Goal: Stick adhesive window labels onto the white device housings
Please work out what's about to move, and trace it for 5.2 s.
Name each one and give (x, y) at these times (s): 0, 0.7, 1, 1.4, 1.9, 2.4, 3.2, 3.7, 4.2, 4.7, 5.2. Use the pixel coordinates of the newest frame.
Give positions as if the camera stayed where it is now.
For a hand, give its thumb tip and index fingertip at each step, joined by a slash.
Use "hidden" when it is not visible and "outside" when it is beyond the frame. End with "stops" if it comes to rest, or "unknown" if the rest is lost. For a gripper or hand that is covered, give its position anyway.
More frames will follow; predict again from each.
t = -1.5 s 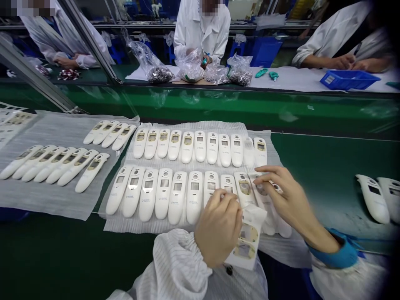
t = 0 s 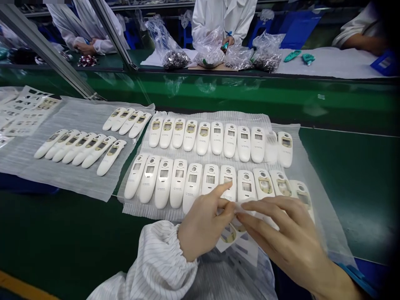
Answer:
small white label backing sheet: (235, 233) (239, 251) (246, 239) (248, 236) (250, 237) (250, 240) (250, 242) (251, 241) (253, 240) (254, 239) (258, 231)
yellowish window label: (238, 221) (250, 183) stops
yellowish window label: (227, 235) (235, 255) (239, 242) (242, 239) (243, 239) hidden hidden hidden hidden hidden hidden
left hand: (233, 204)/(233, 185) (242, 220)/(244, 228) (243, 215)/(245, 222) (245, 214)/(245, 223) (245, 212)/(245, 222) (246, 216)/(244, 225) (240, 219)/(243, 226) (244, 218)/(243, 225) (243, 215)/(246, 221) (244, 211)/(245, 218) (242, 203)/(247, 205)
right hand: (249, 219)/(241, 218) (256, 174)/(255, 181) (255, 175)/(253, 181) (255, 177)/(254, 184) (255, 177)/(252, 183) (257, 175)/(257, 182) (256, 176)/(256, 183) (255, 176)/(254, 182) (255, 176)/(253, 182) (256, 178)/(253, 181) (258, 183)/(253, 181)

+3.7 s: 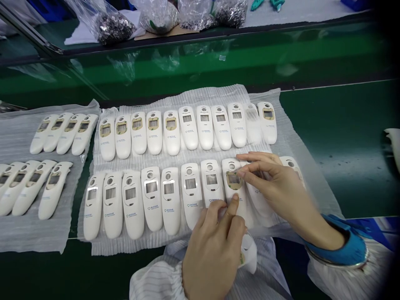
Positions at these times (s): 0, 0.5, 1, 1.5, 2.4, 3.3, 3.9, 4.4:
small white label backing sheet: (248, 253) (250, 251) (250, 250) (254, 236) (236, 253) (230, 261) (229, 246) (233, 248)
yellowish window label: hidden hidden hidden hidden (232, 252) (226, 245) (222, 218) (208, 182)
left hand: (236, 224)/(236, 232) (233, 220)/(239, 226) (234, 215)/(237, 223) (231, 205)/(237, 205) (228, 207)/(231, 218) (223, 216)/(222, 232) (208, 230)/(213, 240) (209, 228)/(211, 236)
right hand: (239, 171)/(239, 177) (239, 170)/(239, 177) (242, 171)/(239, 174) (244, 178)/(239, 175) (239, 215)/(229, 189) (236, 234)/(225, 230) (229, 209)/(232, 215) (209, 170)/(216, 179)

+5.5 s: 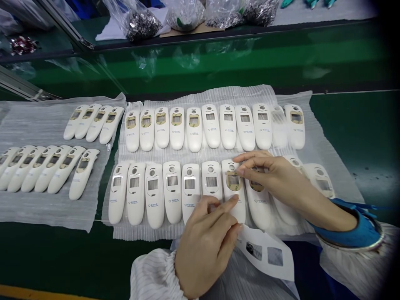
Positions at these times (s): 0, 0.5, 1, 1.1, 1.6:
small white label backing sheet: (264, 252) (266, 248) (265, 233) (264, 229) (250, 233)
left hand: (235, 226)/(236, 234) (236, 221)/(237, 229) (235, 207)/(235, 214) (236, 203)/(235, 205) (229, 200)/(229, 200)
right hand: (236, 168)/(240, 177) (236, 169)/(238, 176) (237, 170)/(236, 175) (237, 170)/(236, 177) (243, 176)/(238, 174)

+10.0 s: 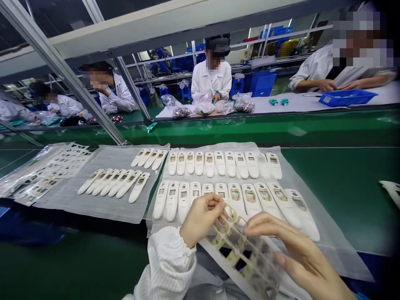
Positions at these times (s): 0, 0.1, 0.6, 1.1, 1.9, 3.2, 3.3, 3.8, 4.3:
large sheet of window labels: (244, 254) (241, 251) (231, 245) (231, 242) (238, 233) (236, 228) (236, 227) (236, 230) (235, 226)
yellowish window label: (231, 216) (232, 222) (224, 220) (222, 208) (221, 193) stops
left hand: (232, 205)/(225, 211) (233, 208)/(228, 215) (223, 209)/(223, 217) (214, 220)/(215, 225) (218, 224)/(222, 226) (219, 219)/(223, 223) (219, 218)/(223, 222) (218, 217)/(224, 222) (217, 210)/(223, 206)
right hand: (263, 241)/(246, 228) (249, 227)/(240, 220) (230, 212)/(224, 213) (230, 225)/(234, 232) (224, 186)/(226, 191) (223, 187)/(225, 193) (223, 187)/(224, 193) (225, 191)/(224, 193) (229, 193)/(223, 191)

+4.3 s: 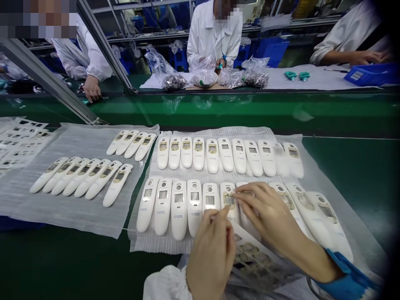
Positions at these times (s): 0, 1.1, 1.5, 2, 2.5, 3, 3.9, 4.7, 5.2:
large sheet of window labels: (255, 258) (219, 265) (214, 265) (214, 277) (217, 267) (218, 267) (218, 263) (221, 254) (208, 254)
yellowish window label: hidden hidden (208, 235) (215, 233) (208, 201) (208, 202) (207, 201) (208, 200) (205, 202)
left hand: (226, 228)/(234, 222) (196, 209)/(197, 217) (204, 214)/(196, 200) (199, 227)/(206, 222) (205, 237)/(215, 235) (208, 237)/(216, 237) (206, 228)/(213, 233) (205, 219)/(210, 219) (195, 215)/(197, 228)
right hand: (243, 203)/(232, 197) (217, 242)/(211, 237) (220, 230)/(209, 229) (221, 223)/(222, 226) (210, 191)/(215, 198) (210, 191)/(214, 198) (210, 190)/(214, 197) (217, 196)/(215, 191) (213, 207)/(209, 201)

